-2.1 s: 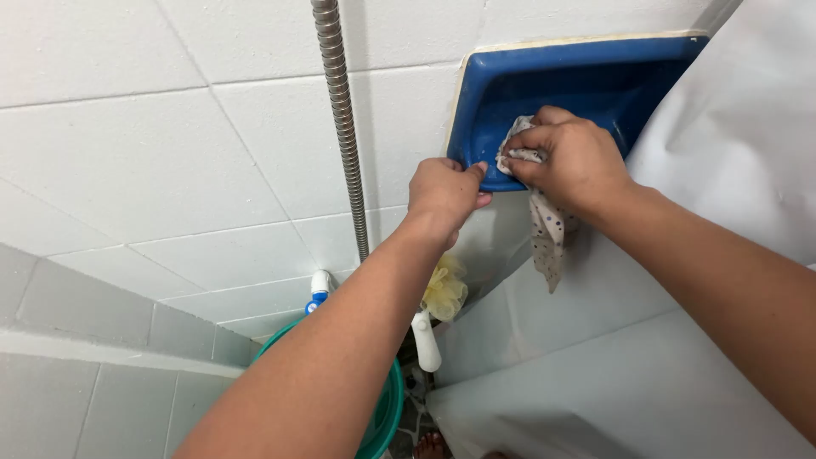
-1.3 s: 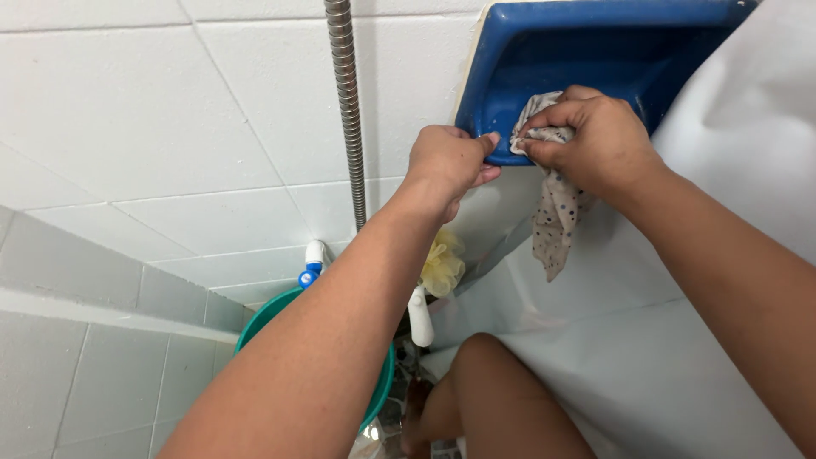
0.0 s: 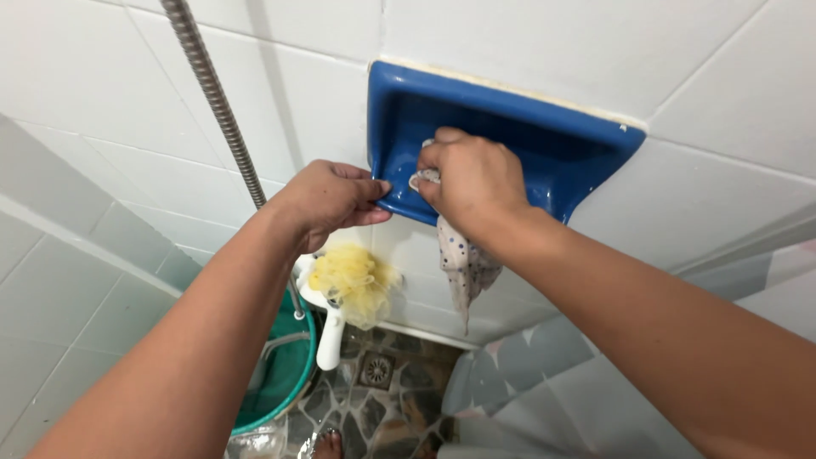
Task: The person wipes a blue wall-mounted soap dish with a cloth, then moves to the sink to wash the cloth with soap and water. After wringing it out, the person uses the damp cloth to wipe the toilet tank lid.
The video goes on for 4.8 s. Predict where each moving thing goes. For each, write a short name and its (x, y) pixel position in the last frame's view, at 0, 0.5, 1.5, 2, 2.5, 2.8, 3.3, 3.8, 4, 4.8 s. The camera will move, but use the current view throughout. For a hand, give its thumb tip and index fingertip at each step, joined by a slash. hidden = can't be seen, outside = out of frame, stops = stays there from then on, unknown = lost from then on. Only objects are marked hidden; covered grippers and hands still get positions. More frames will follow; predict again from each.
white polka-dot cloth: (459, 236) (463, 245) (456, 243) (458, 247) (454, 246) (449, 242) (411, 195) (416, 188) (455, 237) (421, 205)
left hand: (390, 185)/(386, 187) (389, 185)/(386, 187) (386, 184)/(380, 180) (389, 185)/(382, 183) (388, 185)/(386, 188) (391, 185)/(388, 191) (370, 176)/(391, 187) (377, 176)/(393, 187) (375, 178)/(386, 188) (377, 177)/(388, 211)
right hand: (419, 184)/(421, 173) (423, 181)/(422, 172) (420, 177)/(427, 170) (416, 185)/(424, 178) (416, 178)/(424, 173) (414, 187)/(420, 169) (415, 214)/(386, 191) (424, 219)/(387, 197) (470, 234)/(442, 219) (434, 227)/(400, 205)

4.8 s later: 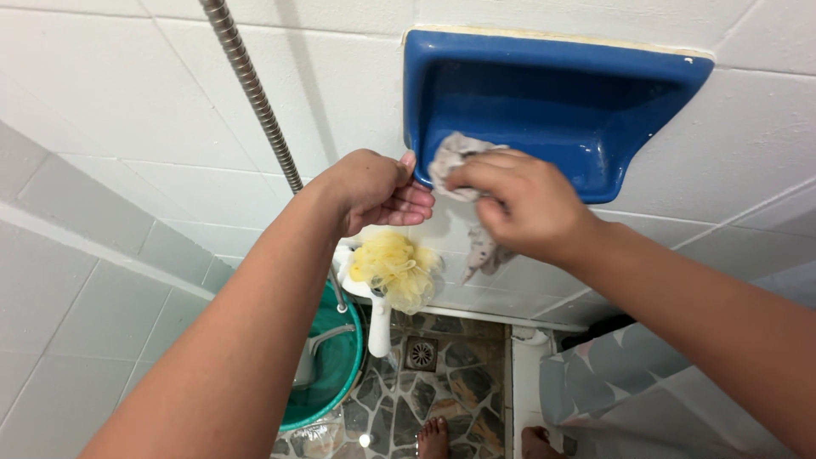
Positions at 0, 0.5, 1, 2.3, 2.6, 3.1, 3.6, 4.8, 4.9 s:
white polka-dot cloth: (467, 179) (455, 176) (463, 186) (567, 221) (518, 192) (599, 233) (646, 207) (412, 233) (404, 216)
left hand: (414, 157)/(429, 191) (418, 154)/(430, 187) (428, 148)/(434, 175) (435, 149)/(433, 182) (435, 147)/(434, 188) (446, 145)/(415, 203) (653, 151)/(638, 164) (374, 206)/(410, 185) (370, 186)/(405, 166)
right hand: (482, 200)/(444, 181) (456, 202)/(434, 160) (460, 206)/(450, 172) (551, 206)/(553, 185) (487, 208)/(480, 187) (659, 153)/(641, 134) (733, 115)/(697, 116) (632, 186)/(627, 172) (644, 175)/(651, 176)

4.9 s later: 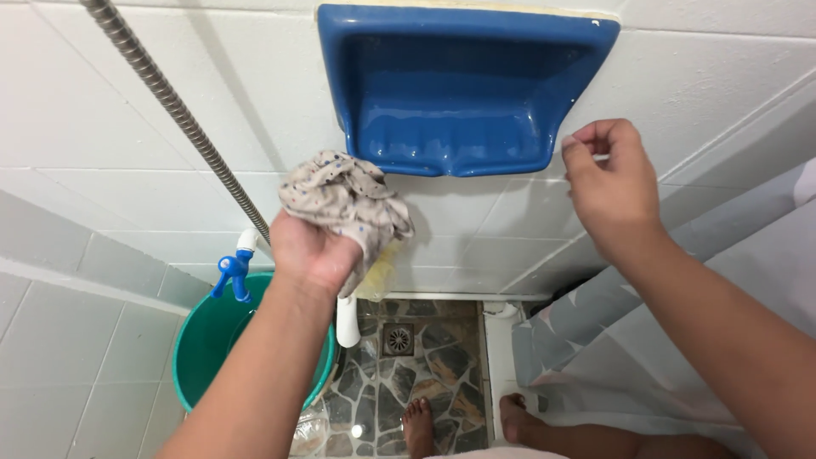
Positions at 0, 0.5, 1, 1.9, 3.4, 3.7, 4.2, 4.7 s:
white polka-dot cloth: (347, 204) (383, 193) (378, 212) (371, 220) (466, 273) (472, 258) (511, 223) (476, 249)
left hand: (308, 176)/(342, 153) (383, 104)/(366, 145) (383, 118)/(367, 152) (370, 124)/(369, 159) (478, 247)/(465, 250) (461, 214)/(461, 228) (455, 194)/(471, 214) (450, 251)/(445, 237)
right hand: (571, 142)/(578, 142) (526, 148)/(526, 171) (529, 144)/(523, 169) (533, 138)/(522, 178) (497, 247)/(480, 243) (522, 215)/(529, 217) (565, 193)/(563, 193) (498, 246)/(500, 215)

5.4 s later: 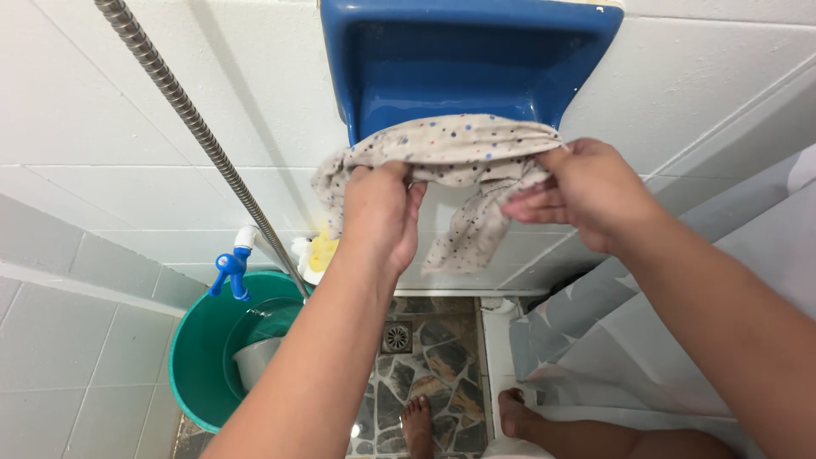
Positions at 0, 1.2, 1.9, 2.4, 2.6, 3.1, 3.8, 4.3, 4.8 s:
white polka-dot cloth: (453, 159) (492, 141) (491, 141) (437, 154) (397, 151) (399, 140) (400, 140) (408, 169) (484, 110)
left hand: (406, 160)/(389, 154) (479, 136)/(481, 170) (472, 142)/(462, 175) (403, 141)/(397, 175) (366, 124)/(355, 148) (365, 141)/(365, 168) (382, 122)/(384, 136) (361, 156)/(387, 185) (471, 137)/(438, 110)
right hand: (540, 153)/(538, 166) (518, 138)/(518, 155) (512, 137)/(514, 153) (480, 147)/(480, 165) (445, 148)/(448, 165) (427, 150)/(432, 161) (441, 144)/(444, 150) (453, 183)/(457, 174) (580, 131)/(579, 86)

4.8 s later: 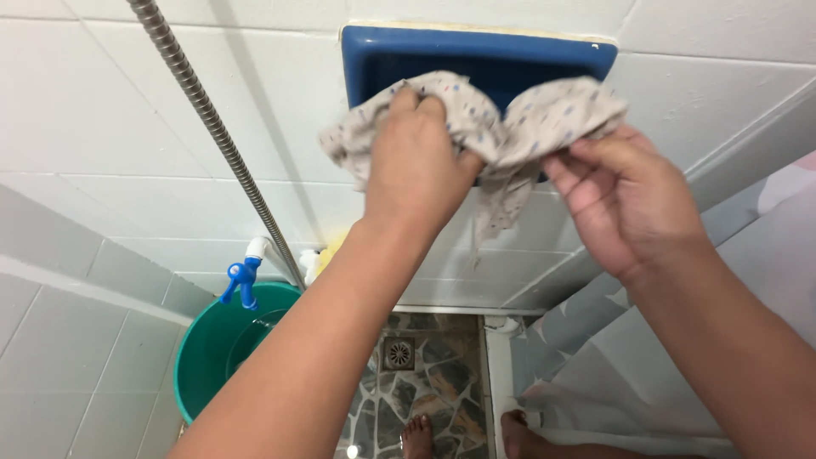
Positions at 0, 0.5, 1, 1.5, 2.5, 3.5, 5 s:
white polka-dot cloth: (485, 130) (491, 130) (479, 131) (474, 127) (474, 133) (408, 129) (454, 167)
left hand: (472, 154)/(442, 129) (475, 157)/(470, 126) (481, 153)/(444, 114) (480, 170)/(488, 115) (477, 170)/(476, 116) (398, 190)/(388, 128) (401, 189)/(388, 186)
right hand: (572, 151)/(572, 110) (519, 156)/(521, 148) (515, 160)/(530, 152) (484, 168)/(514, 140) (501, 177)/(508, 144) (431, 161)/(393, 126) (475, 182)/(488, 150)

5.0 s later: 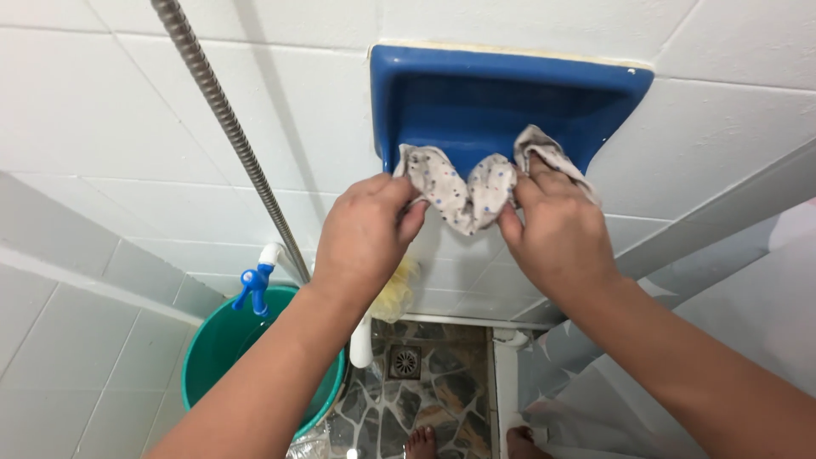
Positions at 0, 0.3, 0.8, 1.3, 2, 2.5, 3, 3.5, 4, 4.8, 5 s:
white polka-dot cloth: (478, 189) (429, 192) (421, 181) (520, 195) (564, 209) (506, 209) (438, 186) (439, 191) (492, 269) (417, 140) (405, 157)
left hand: (423, 208)/(410, 204) (386, 224)/(381, 202) (408, 162)/(412, 170) (504, 171)/(493, 204) (566, 175)/(534, 212) (513, 186)/(475, 212) (430, 152)/(403, 166) (410, 145)/(403, 189) (527, 323)/(487, 278) (397, 158)/(405, 184) (391, 173)/(410, 185)
right hand: (499, 204)/(513, 173) (451, 213)/(435, 175) (431, 205)/(405, 188) (514, 207)/(505, 203) (588, 180)/(576, 212) (520, 201)/(506, 216) (468, 193)/(452, 208) (453, 185)/(437, 191) (464, 255)/(462, 256) (425, 151)/(416, 122) (398, 168)/(405, 145)

